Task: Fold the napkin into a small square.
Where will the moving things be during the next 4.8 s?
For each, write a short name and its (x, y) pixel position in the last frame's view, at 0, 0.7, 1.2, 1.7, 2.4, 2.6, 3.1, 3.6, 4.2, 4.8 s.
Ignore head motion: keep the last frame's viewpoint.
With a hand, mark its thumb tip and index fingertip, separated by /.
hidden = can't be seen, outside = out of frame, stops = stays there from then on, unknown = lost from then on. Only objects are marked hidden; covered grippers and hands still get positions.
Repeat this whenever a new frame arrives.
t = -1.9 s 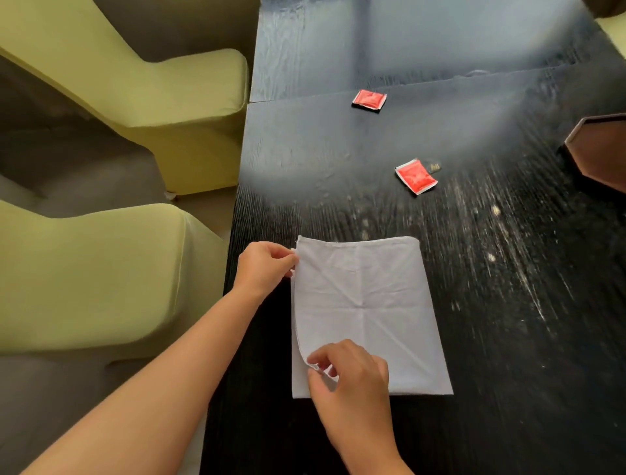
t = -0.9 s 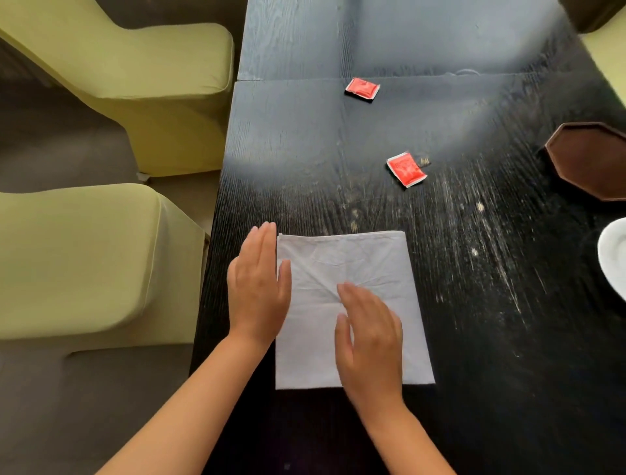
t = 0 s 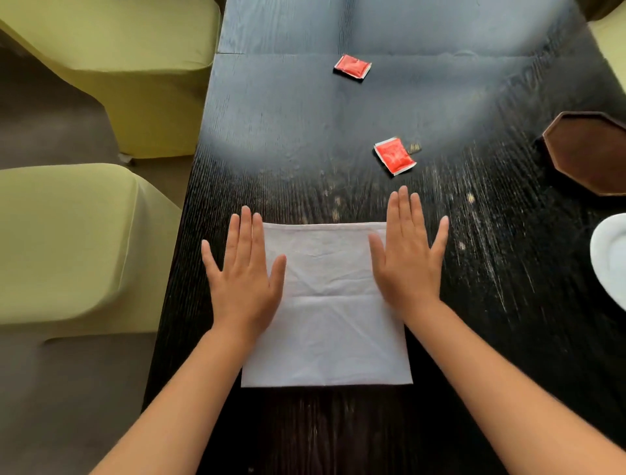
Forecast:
white cloth napkin: (328, 301) (328, 301) (326, 304) (326, 304) (319, 335) (327, 374) (317, 332) (322, 329) (317, 325) (315, 325)
left hand: (281, 254)/(256, 213) (290, 345)/(279, 297) (271, 385)/(271, 368) (267, 384)/(269, 363) (256, 406)/(261, 393) (240, 430)/(242, 413) (241, 292)/(241, 292) (257, 275)/(244, 238) (282, 338)/(271, 290) (350, 340)/(328, 290)
right hand: (374, 233)/(396, 196) (373, 338)/(383, 292) (398, 373)/(401, 356) (410, 358)/(404, 365) (413, 399)/(407, 393) (431, 430)/(426, 424) (387, 287)/(384, 287) (384, 285)/(386, 255) (348, 330)/(361, 281) (404, 329)/(413, 307)

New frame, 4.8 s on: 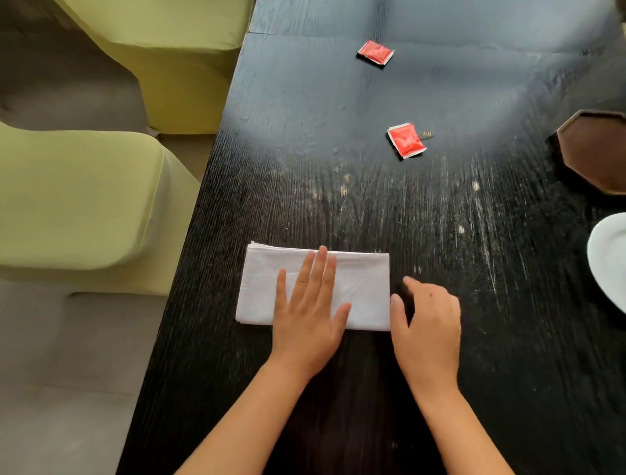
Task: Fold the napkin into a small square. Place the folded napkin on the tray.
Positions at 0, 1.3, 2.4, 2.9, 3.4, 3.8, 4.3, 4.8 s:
white cloth napkin: (314, 288) (285, 277) (277, 285) (275, 285) (272, 286) (265, 287) hidden hidden
left hand: (344, 302)/(329, 256) (281, 266)/(313, 265) (265, 291)/(265, 255) (261, 299)/(259, 256) (240, 288)/(239, 278) (245, 301)/(263, 295) unknown
right hand: (396, 297)/(407, 279) (312, 281)/(301, 260) (276, 294)/(287, 257) (289, 297)/(300, 256) (303, 282)/(307, 281) (292, 291)/(296, 275) unknown

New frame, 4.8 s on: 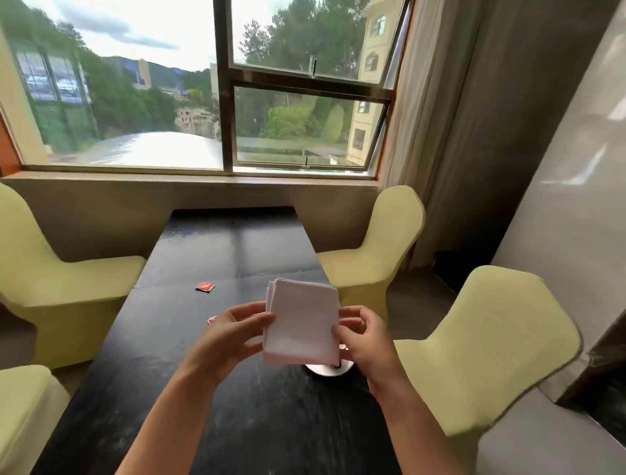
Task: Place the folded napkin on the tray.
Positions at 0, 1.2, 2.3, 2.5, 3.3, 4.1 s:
white cloth napkin: (301, 321) (332, 254) (312, 294) (309, 300) stops
left hand: (278, 318)/(283, 306) (315, 254)/(319, 249) (303, 302)/(300, 279) (299, 308)/(304, 291) (305, 305)/(301, 289) (295, 288)/(292, 288)
right hand: (330, 322)/(332, 313) (352, 248)/(353, 242) (324, 296)/(322, 287) (323, 302)/(316, 293) (316, 304)/(315, 294) (305, 285)/(303, 284)

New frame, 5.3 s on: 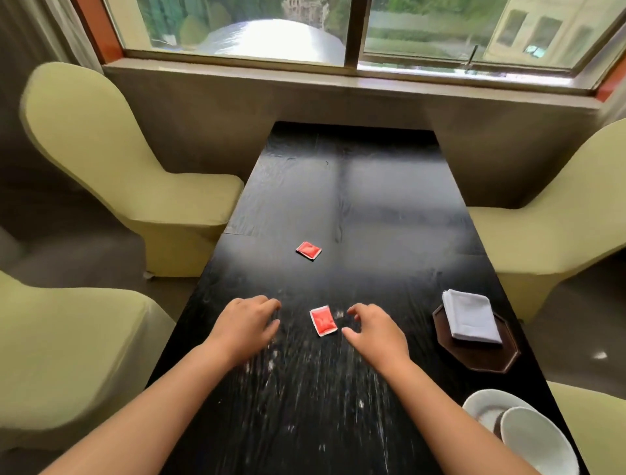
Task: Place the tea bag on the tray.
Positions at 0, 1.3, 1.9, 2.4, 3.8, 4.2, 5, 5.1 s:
red tea bag packet: (323, 320) (321, 319) (326, 318) (333, 307) (303, 369) (332, 406) (546, 416) (578, 412)
red tea bag packet: (308, 251) (307, 250) (297, 279) (284, 322) (299, 369) (329, 403) (546, 415) (579, 409)
left hand: (282, 313)/(283, 300) (307, 254)/(306, 242) (296, 279)/(297, 277) (270, 318)/(278, 312) (294, 381)/(299, 339) (319, 404)/(322, 347) (502, 415)/(518, 420) (535, 413)/(557, 416)
right hand: (341, 322)/(346, 307) (324, 310)/(328, 300) (328, 313)/(332, 306) (333, 300)/(336, 296) (312, 391)/(322, 383) (360, 370)/(348, 378) (570, 405)/(590, 410) (605, 403)/(614, 399)

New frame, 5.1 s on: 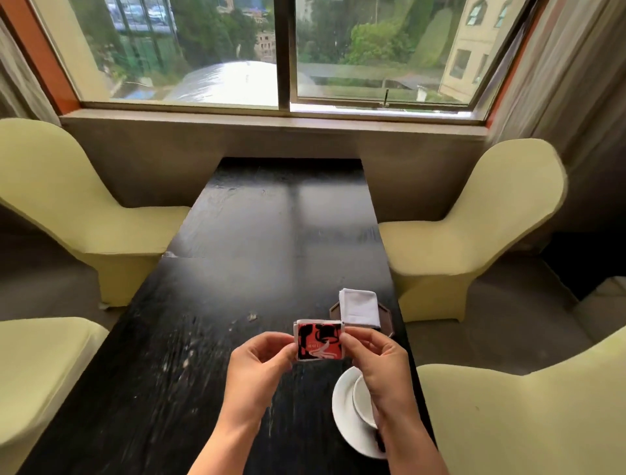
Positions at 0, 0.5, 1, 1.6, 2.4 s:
red tea bag packet: (319, 340) (380, 336) (363, 327) (362, 338) (364, 337)
red tea bag packet: (318, 338) (379, 335) (363, 327) (362, 338) (364, 337)
left hand: (299, 345)/(302, 343) (366, 342)/(369, 340) (349, 327)/(351, 326) (348, 335)/(351, 336) (353, 332)/(352, 326)
right hand: (340, 334)/(337, 329) (390, 334)/(393, 330) (372, 325)/(375, 326) (376, 329)/(373, 334) (377, 329)/(376, 329)

